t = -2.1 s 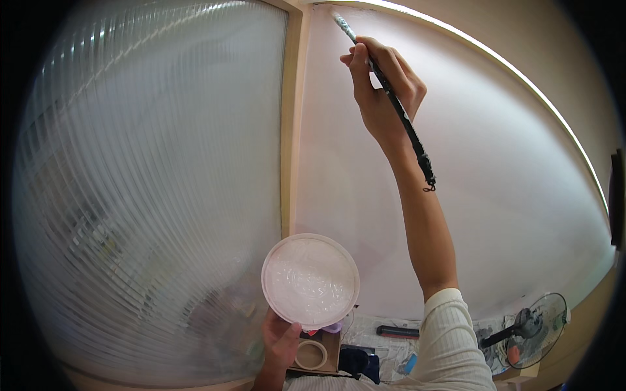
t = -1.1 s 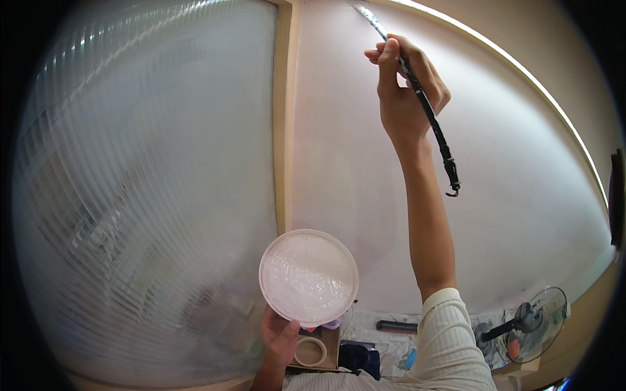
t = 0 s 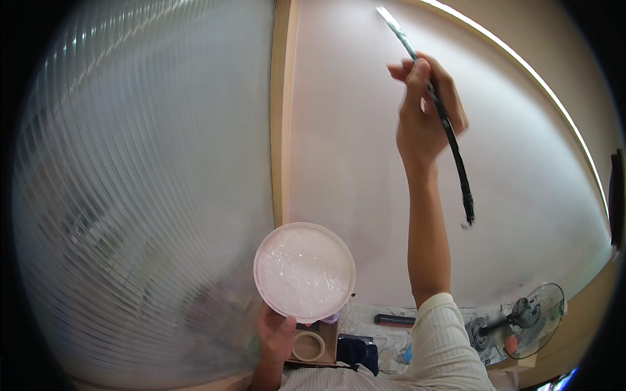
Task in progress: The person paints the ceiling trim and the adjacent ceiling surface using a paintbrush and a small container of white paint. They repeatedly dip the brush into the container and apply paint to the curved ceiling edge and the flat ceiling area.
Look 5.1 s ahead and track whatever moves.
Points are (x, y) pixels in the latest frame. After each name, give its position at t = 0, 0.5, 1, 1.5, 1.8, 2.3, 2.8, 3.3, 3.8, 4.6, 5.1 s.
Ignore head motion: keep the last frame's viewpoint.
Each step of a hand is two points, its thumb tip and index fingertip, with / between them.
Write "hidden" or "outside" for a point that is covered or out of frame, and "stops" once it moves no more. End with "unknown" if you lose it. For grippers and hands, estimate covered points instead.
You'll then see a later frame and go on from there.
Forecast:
long black-handled paintbrush: (440, 109) (408, 240) (401, 237) (396, 227) (434, 167) (428, 85) (417, 77) (423, 82) (430, 88) (395, 78) (398, 77)
right hand: (418, 64)/(416, 57) (386, 234)/(381, 245) (376, 234)/(371, 243) (408, 207)/(397, 226) (435, 160)/(424, 155) (398, 50)/(396, 44) (384, 39)/(385, 36) (388, 39)/(389, 38) (400, 45)/(400, 42) (355, 36)/(354, 33) (355, 32)/(356, 31)

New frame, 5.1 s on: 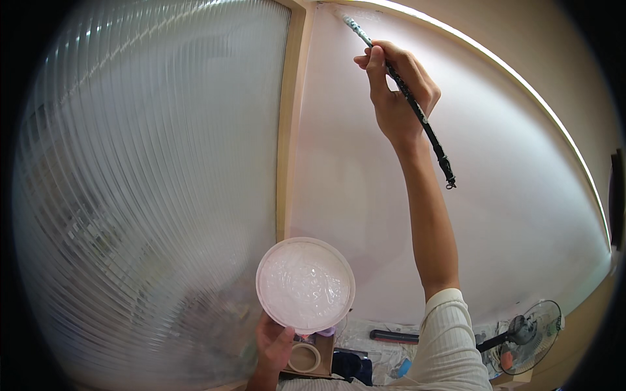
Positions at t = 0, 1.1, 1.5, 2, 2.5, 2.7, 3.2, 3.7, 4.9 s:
long black-handled paintbrush: (409, 96) (426, 95) (432, 95) (436, 103) (428, 95) (432, 97) (448, 106) (447, 106) (466, 122)
right hand: (371, 50)/(372, 48) (388, 50)/(386, 50) (396, 48)/(393, 50) (400, 56)/(398, 57) (390, 48)/(391, 51) (395, 50)/(395, 53) (422, 64)/(419, 64) (421, 65)/(418, 65) (442, 79)/(441, 77)

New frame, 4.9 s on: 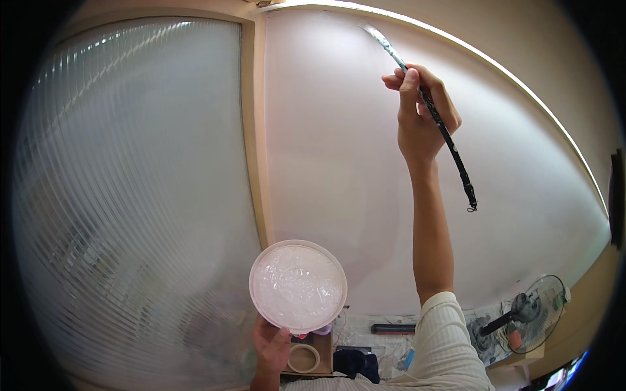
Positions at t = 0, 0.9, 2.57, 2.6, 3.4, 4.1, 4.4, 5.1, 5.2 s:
long black-handled paintbrush: (433, 109) (377, 91) (370, 71) (370, 71) (375, 76) (371, 76) (371, 73) (366, 77) (367, 77)
right hand: (404, 70)/(403, 68) (338, 59)/(337, 55) (328, 39)/(325, 41) (328, 39)/(326, 41) (336, 43)/(332, 45) (328, 43)/(327, 44) (324, 42)/(324, 42) stops

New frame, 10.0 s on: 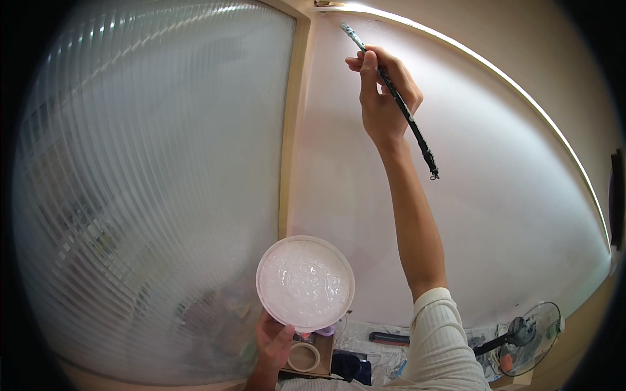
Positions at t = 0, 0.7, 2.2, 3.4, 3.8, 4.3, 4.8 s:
long black-handled paintbrush: (397, 96) (394, 98) (401, 104) (411, 95) (418, 101) (416, 91) (434, 81)
right hand: (364, 54)/(364, 52) (363, 59)/(362, 56) (376, 64)/(376, 61) (379, 54)/(373, 55) (388, 59)/(384, 59) (382, 51)/(375, 55) (396, 44)/(385, 50)

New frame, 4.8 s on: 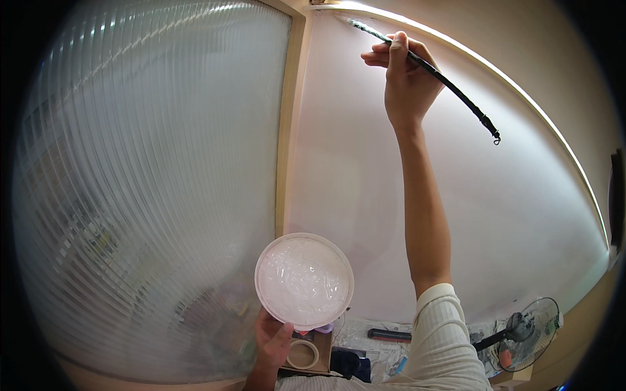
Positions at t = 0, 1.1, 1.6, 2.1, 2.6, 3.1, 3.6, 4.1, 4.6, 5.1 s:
long black-handled paintbrush: (435, 73) (438, 75) (432, 81) (428, 87) (424, 86) (418, 83) (416, 85) (433, 111) (437, 108) (420, 100)
right hand: (396, 36)/(385, 42) (394, 35)/(385, 40) (392, 41)/(386, 43) (389, 45)/(385, 48) (385, 45)/(381, 46) (381, 43)/(377, 45) (378, 44)/(376, 46) (410, 74)/(408, 73) (410, 67)/(410, 66) (396, 59)/(397, 60)

